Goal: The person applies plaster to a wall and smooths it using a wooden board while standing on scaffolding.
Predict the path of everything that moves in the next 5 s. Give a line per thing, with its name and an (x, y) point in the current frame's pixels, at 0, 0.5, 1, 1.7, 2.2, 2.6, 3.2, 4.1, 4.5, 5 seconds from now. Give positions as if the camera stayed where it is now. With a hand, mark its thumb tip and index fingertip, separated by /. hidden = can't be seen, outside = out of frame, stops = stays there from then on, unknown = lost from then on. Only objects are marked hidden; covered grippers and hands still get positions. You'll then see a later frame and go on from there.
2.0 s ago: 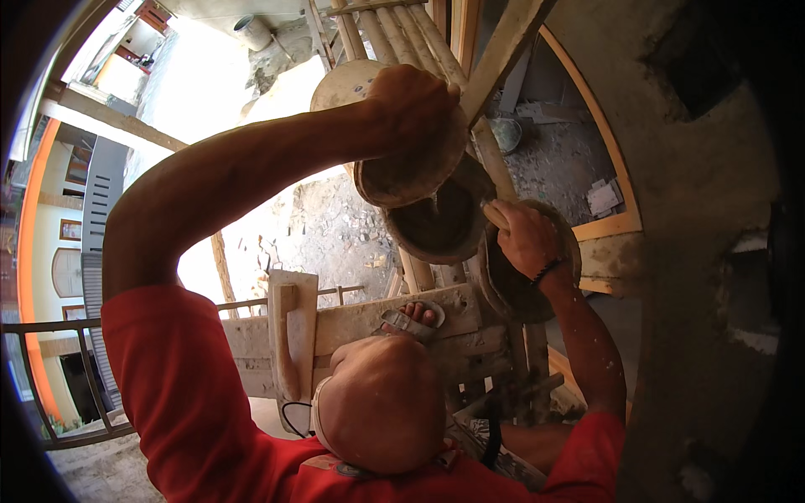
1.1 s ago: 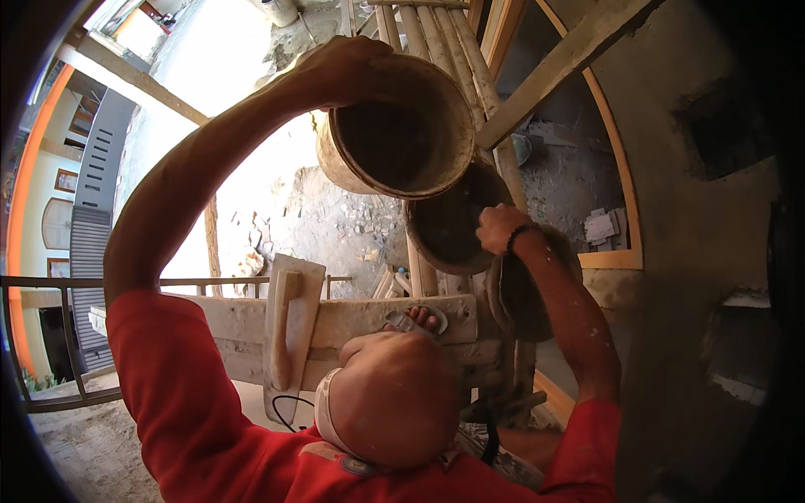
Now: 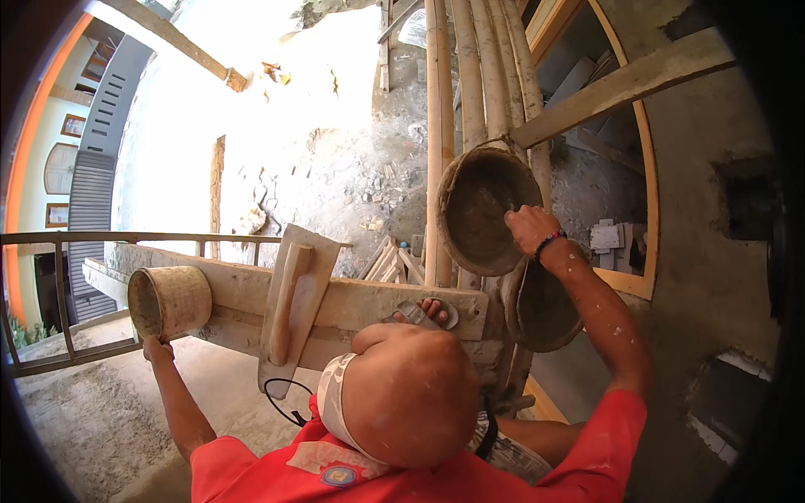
small hand trowel: (508, 206) (522, 180) (497, 197) (518, 198) (516, 179) (497, 199) (493, 200) (474, 211) (465, 215) (478, 197)
left hand: (153, 334)/(152, 333) (140, 310)/(117, 327) (467, 193)/(451, 172) (463, 193)/(458, 192) (457, 205)/(460, 195) (446, 198)/(447, 207) (446, 202)/(446, 207) (438, 199)/(445, 200) stops
right hand: (521, 228)/(519, 226) (535, 191)/(533, 188) (517, 216)/(518, 216) (537, 220)/(535, 205) (522, 215)/(523, 207) (492, 238)/(494, 237) (488, 232)/(493, 234) (492, 212)/(496, 214) (477, 237)/(477, 237) (470, 225)/(472, 227)

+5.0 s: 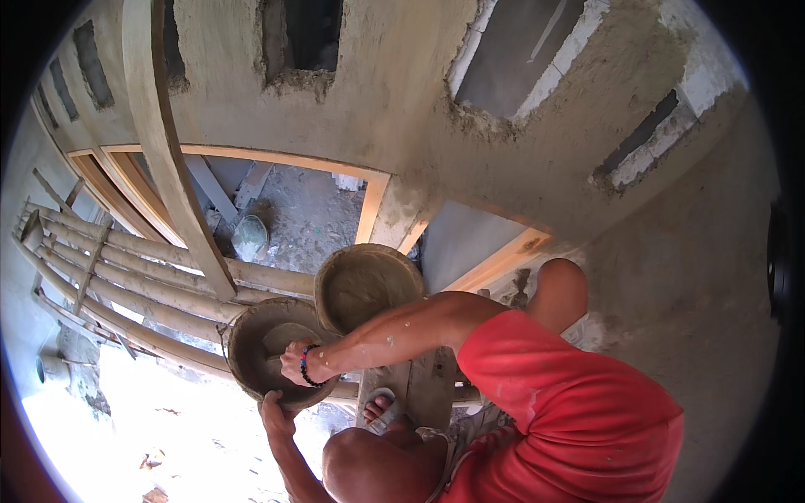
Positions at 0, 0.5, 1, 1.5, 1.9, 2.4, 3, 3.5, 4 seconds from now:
mortar bucket with wire handle: (282, 355) (279, 357) (284, 353) (282, 354) (285, 356) (281, 357) (280, 359) (283, 388) (256, 358)
small hand trowel: (274, 362) (293, 331) (262, 350) (271, 367) (274, 353) (284, 361) (274, 351) (286, 397) (248, 344)
left hand: (277, 394)/(279, 389) (271, 397)/(275, 394) (276, 395)/(281, 391) (276, 394)/(275, 388) (281, 393)/(283, 388) (281, 388)/(279, 377) (278, 394)/(281, 387) (291, 434)/(285, 423) (257, 434)/(256, 430)
right hand: (299, 374)/(302, 370) (289, 355)/(289, 352) (287, 344)/(286, 340) (295, 373)/(295, 369) (269, 332)/(273, 331) (304, 349)/(308, 347) (301, 340)/(298, 338) (329, 390)/(323, 390) (297, 354)/(296, 348)

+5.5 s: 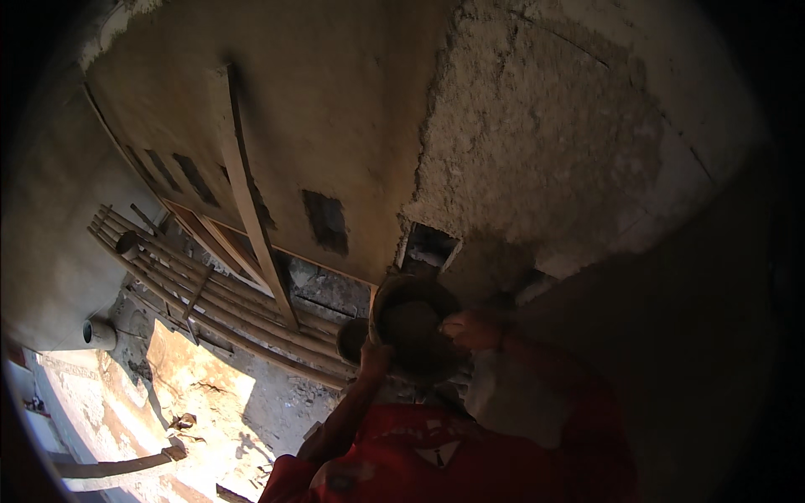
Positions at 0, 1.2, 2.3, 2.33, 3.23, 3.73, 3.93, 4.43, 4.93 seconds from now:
mortar bucket with wire handle: (419, 327) (427, 320) (414, 306) (412, 306) (370, 327) (391, 325) (406, 309) (403, 308) (396, 322)
small hand trowel: (425, 327) (450, 300) hidden hidden (390, 302) (444, 282) (440, 293) (431, 317) (458, 283)
left hand: (390, 350)/(385, 331) (401, 341)/(394, 319) (391, 336)/(371, 305) (391, 335)/(371, 305) (359, 356)/(336, 335) (381, 349)/(357, 326) (394, 338)/(368, 313) (390, 336)/(369, 316) (382, 349)/(361, 325)
right hand: (450, 337)/(443, 329) (469, 315)/(466, 302) (467, 335)/(466, 323) (466, 334)/(466, 322) (458, 291)/(450, 278) (489, 261)/(481, 245) (467, 309)/(456, 300) (469, 322)/(460, 312) (502, 265)/(492, 250)

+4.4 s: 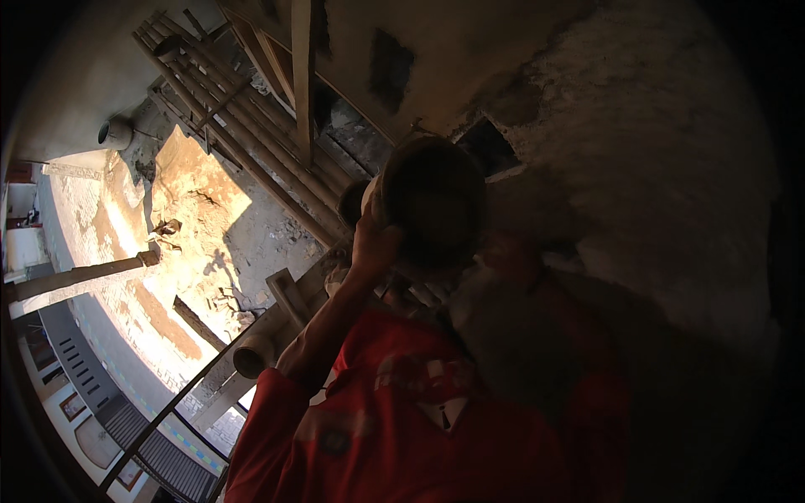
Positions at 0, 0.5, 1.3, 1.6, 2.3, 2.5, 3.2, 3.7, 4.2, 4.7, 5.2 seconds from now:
mortar bucket with wire handle: (428, 204) (411, 214) (460, 215) (454, 213) (441, 227) (457, 225) (454, 213) (433, 219) (476, 216) (484, 217) (459, 215)
small hand trowel: (450, 229) (499, 213) (476, 225) (468, 229) (605, 251) (498, 217) (471, 206) (616, 80) (547, 162) (484, 229) (509, 211)
left hand: (396, 227)/(385, 192) (380, 237)/(371, 198) (427, 234)/(416, 186) (418, 233)/(409, 194) (412, 244)/(404, 197) (423, 239)/(411, 192) (412, 236)/(407, 194) (397, 244)/(387, 192) (438, 235)/(435, 179) (441, 232)/(442, 193) (413, 235)/(414, 189)
right hand: (486, 260)/(483, 243) (554, 226)/(554, 204) (494, 266)/(489, 250) (508, 268)/(507, 249) (606, 235)/(614, 212) (539, 255)/(538, 236) (534, 250)/(534, 222) (636, 142)/(642, 119) (525, 252)/(528, 234) (517, 273)/(518, 250) (582, 246)/(581, 221)

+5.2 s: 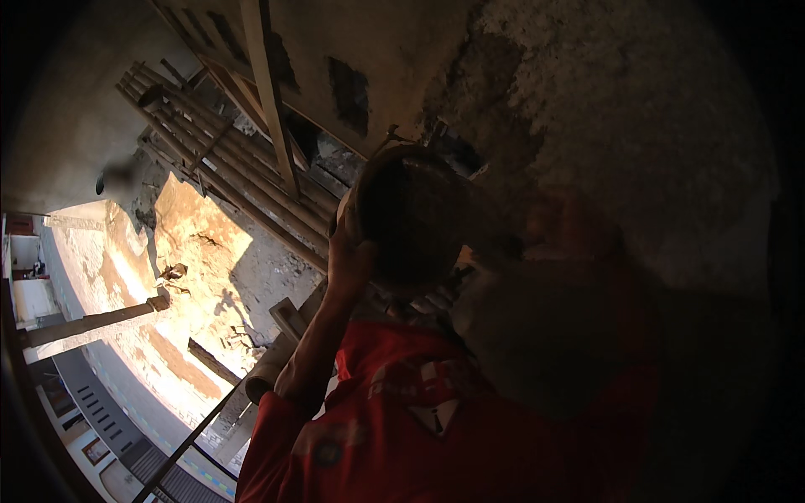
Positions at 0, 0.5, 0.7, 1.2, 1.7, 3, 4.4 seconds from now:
mortar bucket with wire handle: (407, 219) (431, 229) (448, 233) (463, 238) (426, 234) (472, 245) (463, 233)
small hand trowel: (455, 205) (471, 223) (469, 228) (463, 242) (457, 255) (475, 255) hidden
left hand: (367, 245)/(362, 203) (394, 246)/(387, 197) (413, 249)/(407, 199) (425, 250)/(426, 211) (396, 251)/(391, 221) (432, 253)/(433, 219) (421, 242)/(425, 195)
right hand: (538, 223)/(531, 199) (527, 253)/(521, 234) (505, 262)/(502, 246) (495, 287)/(493, 269) (537, 288)/(532, 255) (512, 291)/(513, 272) (477, 279)/(473, 272)

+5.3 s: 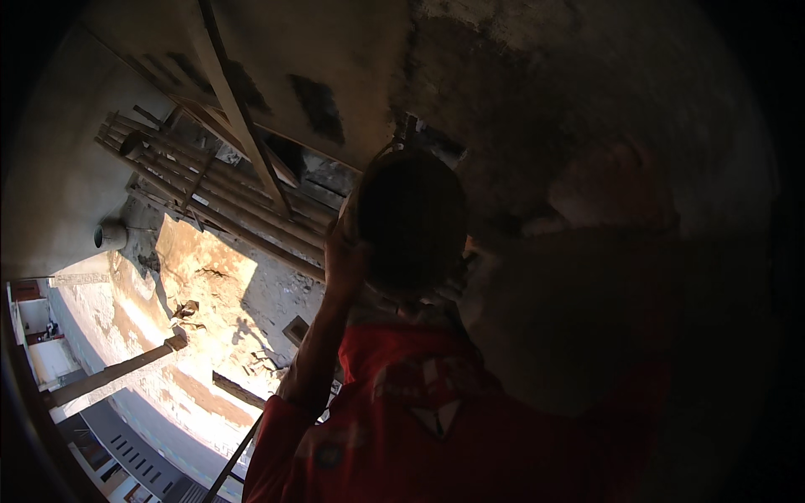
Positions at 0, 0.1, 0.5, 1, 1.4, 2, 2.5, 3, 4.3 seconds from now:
mortar bucket with wire handle: (407, 224) (397, 223) (419, 212) (408, 206) (379, 199) (365, 217) (405, 203) stops
small hand trowel: hidden hidden hidden (415, 209) (386, 194) (535, 85) (461, 152) (409, 203) hidden
left hand: (356, 250)/(353, 206) (356, 250)/(354, 205) (378, 237)/(373, 189) (366, 235)/(358, 195) (336, 240)/(326, 204) (329, 255)/(316, 211) (370, 233)/(360, 186) (353, 236)/(342, 192) (364, 235)/(351, 182)
right hand: (574, 183)/(579, 146) (591, 164)/(598, 135) (498, 228)/(494, 215) (467, 241)/(462, 226) (503, 217)/(490, 174) (524, 103)/(530, 62) (474, 222)/(470, 207) (474, 230)/(466, 216) (495, 201)/(485, 187)

